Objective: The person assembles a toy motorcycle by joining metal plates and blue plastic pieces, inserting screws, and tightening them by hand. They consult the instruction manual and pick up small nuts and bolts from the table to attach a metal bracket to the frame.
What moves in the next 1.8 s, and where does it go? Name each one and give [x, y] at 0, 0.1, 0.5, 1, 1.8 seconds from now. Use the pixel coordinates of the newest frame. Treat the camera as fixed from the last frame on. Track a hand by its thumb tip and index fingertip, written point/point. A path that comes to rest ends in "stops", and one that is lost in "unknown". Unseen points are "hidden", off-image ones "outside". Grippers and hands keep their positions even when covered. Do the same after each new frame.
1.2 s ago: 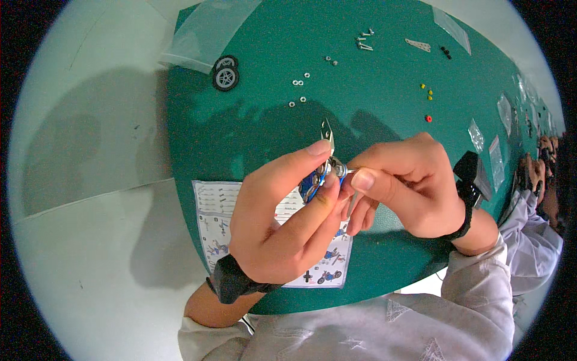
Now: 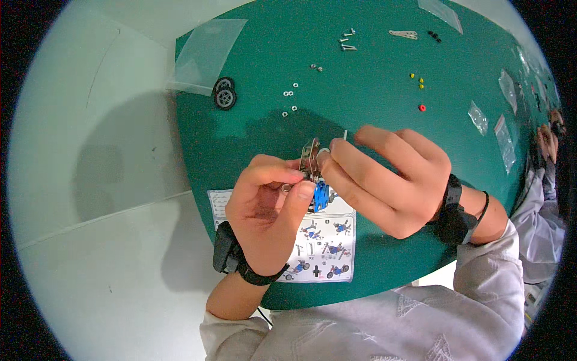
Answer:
metal and blue plastic motorcycle assembly: [313, 179] [312, 176] [309, 169] [310, 160] [320, 159]
left hand: [311, 190]/[294, 172] [307, 188]/[294, 174] [311, 191]/[297, 174] [307, 182]/[303, 162] [310, 184]/[312, 170]
right hand: [361, 181]/[341, 155] [357, 182]/[339, 157] [354, 178]/[334, 150] [352, 180]/[335, 156] [339, 194]/[352, 164]

